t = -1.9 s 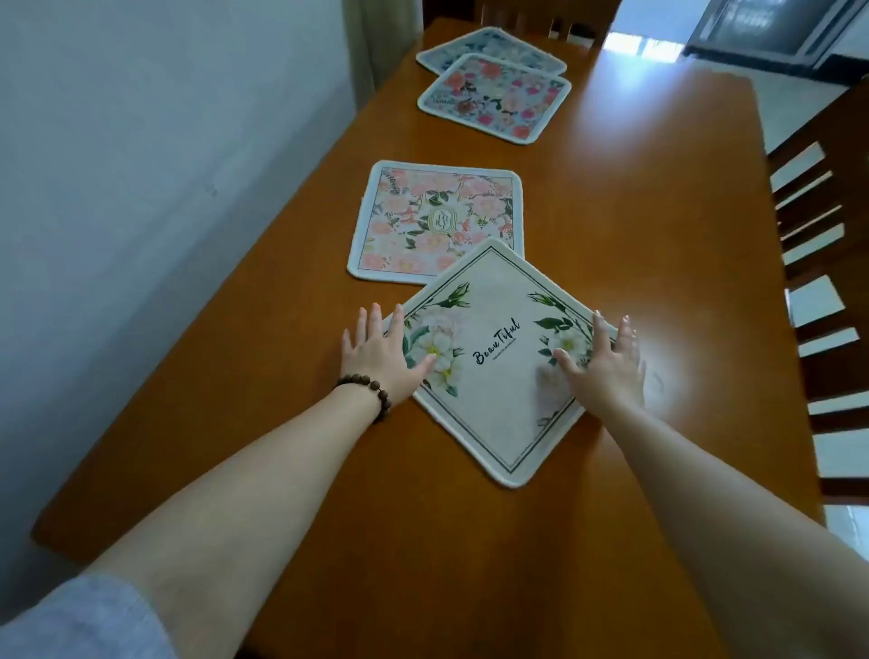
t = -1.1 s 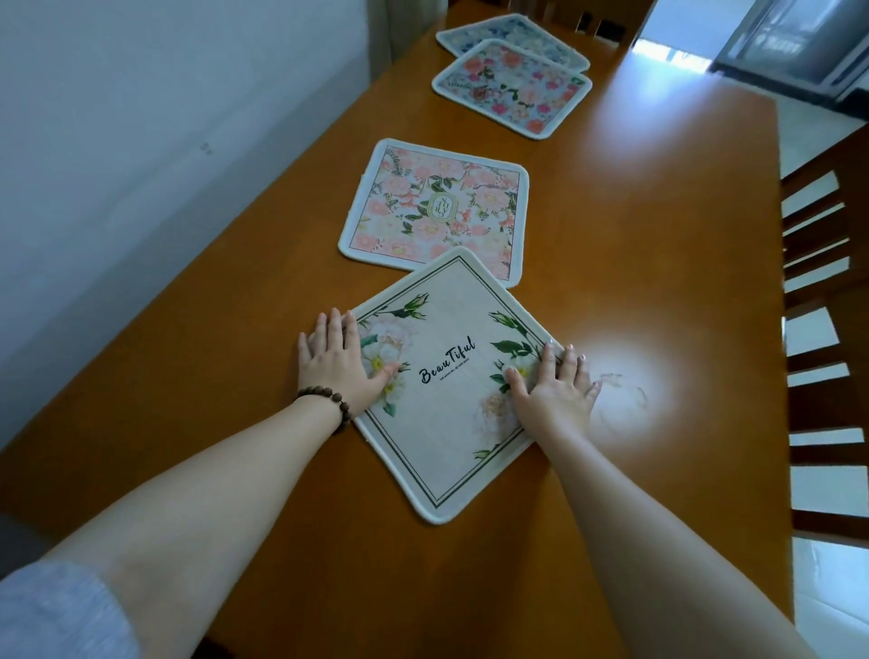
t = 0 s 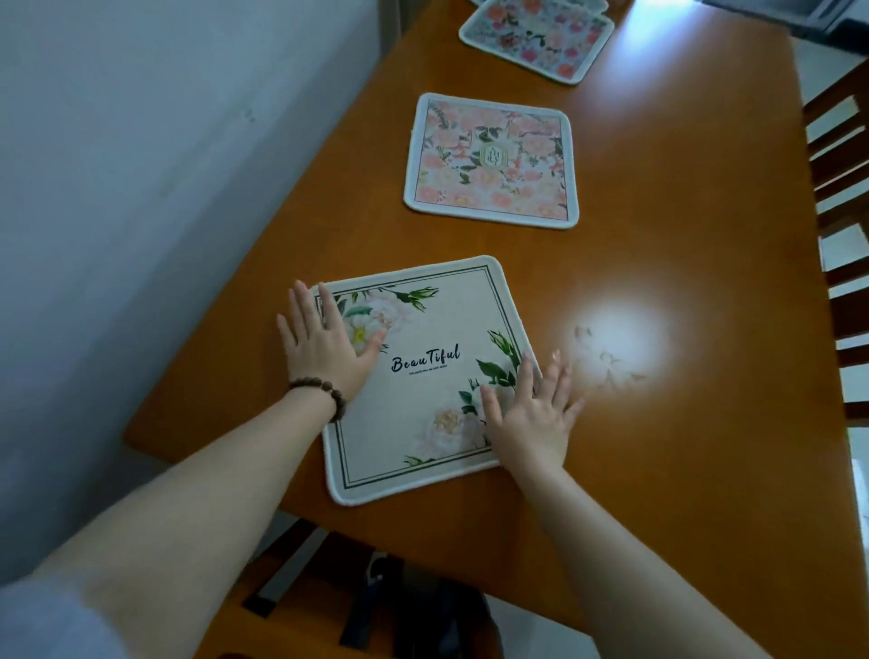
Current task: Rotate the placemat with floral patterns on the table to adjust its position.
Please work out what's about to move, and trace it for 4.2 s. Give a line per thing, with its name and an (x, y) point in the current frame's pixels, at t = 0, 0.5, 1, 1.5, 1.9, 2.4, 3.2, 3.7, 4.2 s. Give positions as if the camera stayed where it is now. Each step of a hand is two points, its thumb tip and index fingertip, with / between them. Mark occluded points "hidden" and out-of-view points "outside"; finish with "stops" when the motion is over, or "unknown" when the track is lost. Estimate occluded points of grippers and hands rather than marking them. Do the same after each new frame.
white floral placemat with 'Beautiful' lettering: (425, 363) (426, 361) (435, 365) (438, 366) (409, 420) (410, 418) (415, 402) stops
left hand: (380, 330)/(319, 287) (409, 394)/(346, 352) (395, 369)/(375, 308) (388, 355)/(367, 296) (352, 426)/(325, 354) (364, 413)/(338, 334) (316, 530)/(354, 427) (316, 527)/(356, 428) (320, 535)/(356, 425)
right hand: (486, 383)/(531, 349) (465, 359)/(482, 316) (466, 392)/(507, 364) (473, 379)/(520, 346) (447, 436)/(495, 395) (443, 421)/(494, 378) (398, 560)/(430, 460) (400, 562)/(429, 471) (403, 568)/(428, 470)

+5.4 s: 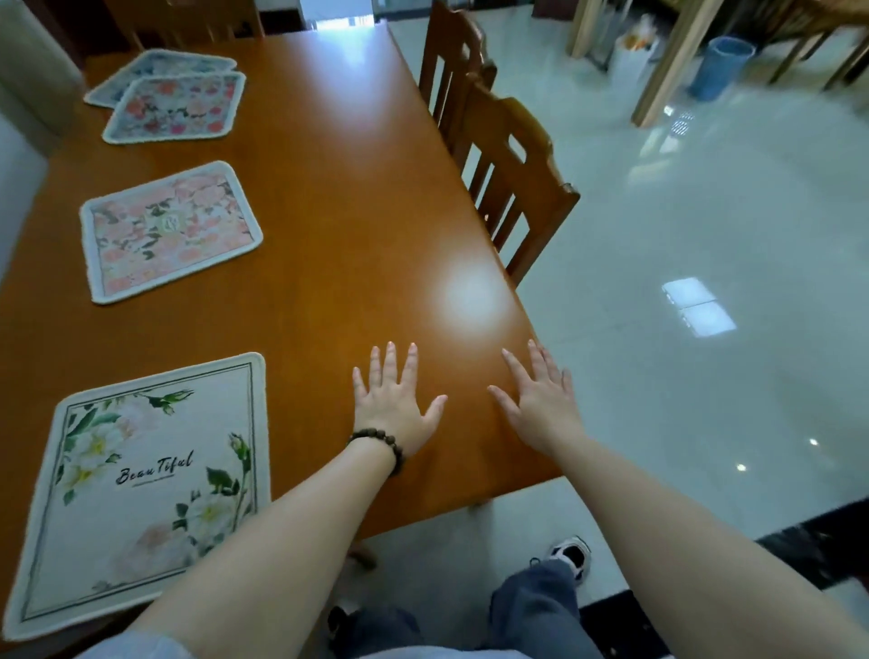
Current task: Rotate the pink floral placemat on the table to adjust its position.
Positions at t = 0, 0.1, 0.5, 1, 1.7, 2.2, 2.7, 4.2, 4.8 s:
pink floral placemat: (170, 224) (170, 224) (170, 224) (170, 224) (170, 224) (170, 224) (170, 224) (264, 215) (360, 213)
left hand: (444, 388)/(411, 338) (491, 370)/(454, 325) (597, 301)/(552, 269) (567, 185)/(518, 172) (442, 144)/(397, 150) (377, 179)/(340, 197) (277, 186)/(248, 207) (285, 224)/(254, 240) (384, 222)/(355, 238)
right hand: (490, 382)/(507, 344) (537, 365)/(550, 330) (664, 299)/(668, 272) (627, 182)/(625, 159) (478, 114)/(456, 107) (387, 137)/(359, 136) (284, 145)/(254, 144) (275, 182)/(242, 177) (374, 181)/(343, 174)

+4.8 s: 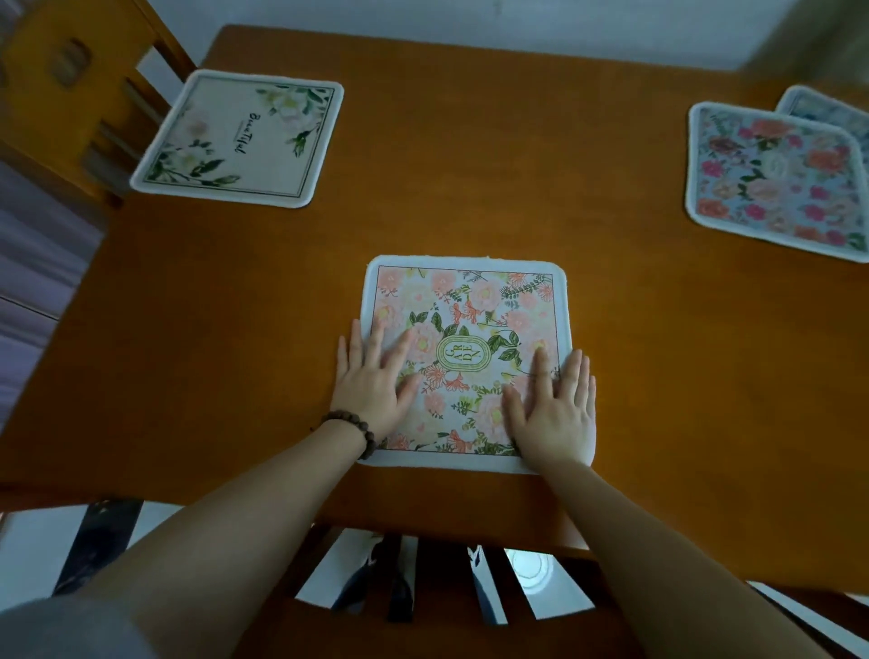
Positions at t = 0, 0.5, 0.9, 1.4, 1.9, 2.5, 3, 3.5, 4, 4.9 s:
pink floral placemat: (463, 352) (463, 353) (460, 343) (458, 366) (458, 366) (459, 368) (455, 391) (457, 399) (450, 405) (446, 397)
left hand: (418, 371)/(406, 326) (459, 407)/(390, 375) (421, 372)/(391, 314) (410, 359)/(344, 318) (430, 390)/(377, 347) (404, 372)/(367, 315) (394, 441)/(358, 369) (399, 540)/(369, 421) (387, 537)/(363, 425) (383, 530)/(357, 420)
right hand: (508, 385)/(545, 348) (464, 293)/(469, 252) (505, 313)/(530, 281) (488, 332)/(508, 287) (477, 350)/(491, 302) (507, 387)/(546, 353) (498, 443)/(543, 389) (481, 545)/(543, 440) (478, 536)/(534, 448) (469, 538)/(523, 450)

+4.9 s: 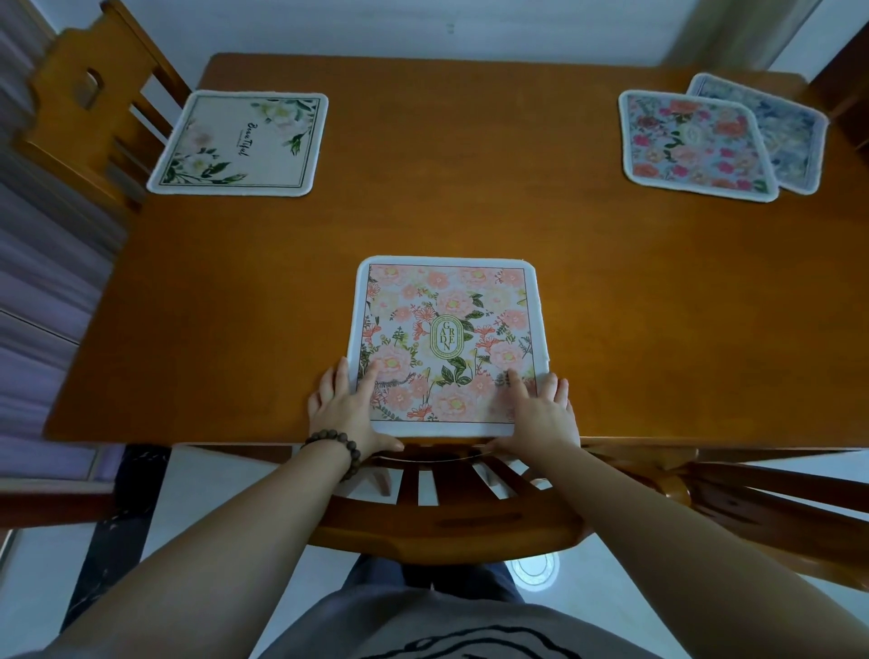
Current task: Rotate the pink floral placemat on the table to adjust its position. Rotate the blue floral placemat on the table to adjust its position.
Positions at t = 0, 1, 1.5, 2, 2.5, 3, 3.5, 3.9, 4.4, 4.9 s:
light blue placemat with pink roses: (694, 140) (694, 140) (694, 140) (694, 140) (694, 140) (694, 140) (694, 140) (694, 135) (685, 144) (688, 178)
left hand: (407, 443)/(375, 356) (455, 362)/(420, 309) (610, 364)/(581, 304) (786, 411)/(730, 338) (857, 426)/(790, 360) (793, 315)/(744, 264) (748, 207)/(707, 171) (694, 159)/(652, 123) (686, 175)/(654, 139) (697, 226)/(659, 193)
right hand: (480, 441)/(516, 366) (527, 382)/(576, 334) (700, 396)/(748, 364) outside outside (863, 316)/outside (808, 231)/(818, 209) (738, 159)/(754, 138) (717, 171)/(732, 152) (718, 223)/(728, 200)

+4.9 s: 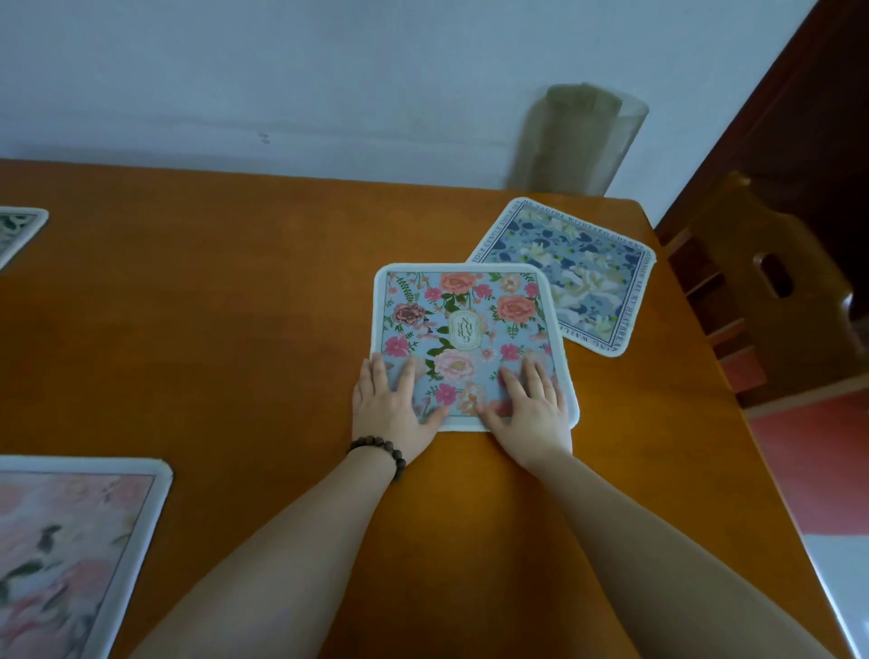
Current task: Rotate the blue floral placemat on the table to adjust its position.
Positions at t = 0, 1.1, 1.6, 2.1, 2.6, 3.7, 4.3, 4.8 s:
light blue placemat with pink roses: (466, 329) (465, 353) (453, 462) (451, 572) (453, 575) (425, 641) (422, 602) (428, 599)
left hand: (447, 405)/(410, 354) (454, 367)/(419, 324) (438, 492)/(397, 427) (441, 638)/(381, 542) (447, 534)/(415, 454) (374, 628)/(344, 542) (381, 598)/(356, 518) (344, 610)/(310, 526)
right hand: (478, 400)/(506, 363) (486, 365)/(508, 330) (479, 495)/(506, 437) (485, 621)/(512, 533) outside/(575, 658) outside/(576, 600) (494, 618)/(526, 550) (501, 560)/(540, 499)

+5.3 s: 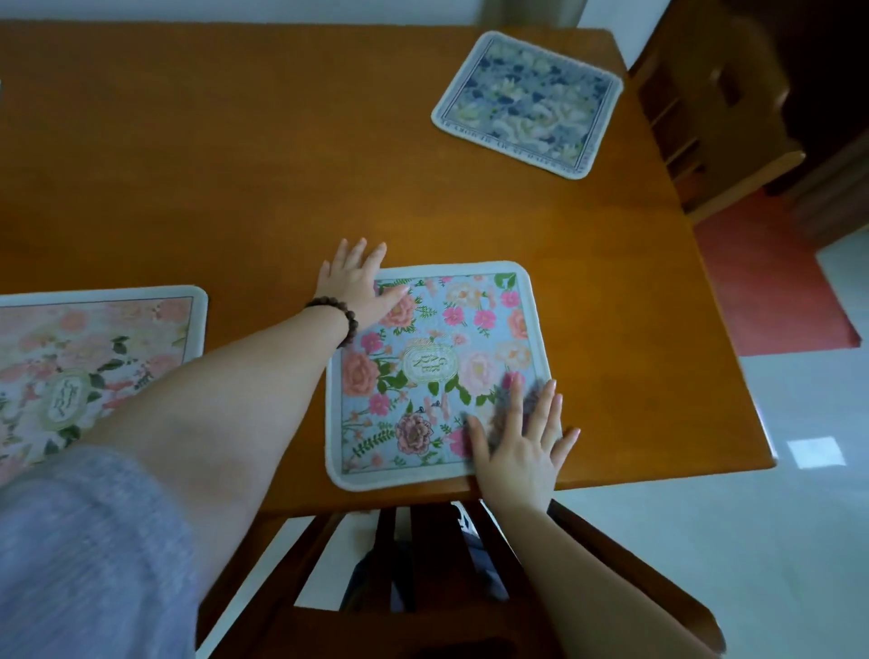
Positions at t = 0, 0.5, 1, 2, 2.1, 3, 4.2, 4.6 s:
light blue placemat with pink roses: (430, 363) (412, 374) (389, 407) (398, 401) (402, 389) (423, 365) (432, 389) (428, 391)
left hand: (406, 284)/(381, 245) (371, 326)/(351, 287) (320, 410)/(288, 360) (342, 477)/(309, 378) (351, 474)/(315, 383) (405, 433)/(342, 352) (392, 511)/(339, 401) (396, 510)/(335, 406)
right hand: (474, 415)/(521, 376) (477, 405)/(501, 374) (461, 406)/(469, 364) (461, 385)/(488, 350) (463, 359)/(486, 326) (471, 404)/(504, 355) (468, 500)/(507, 399) (469, 499)/(497, 402)

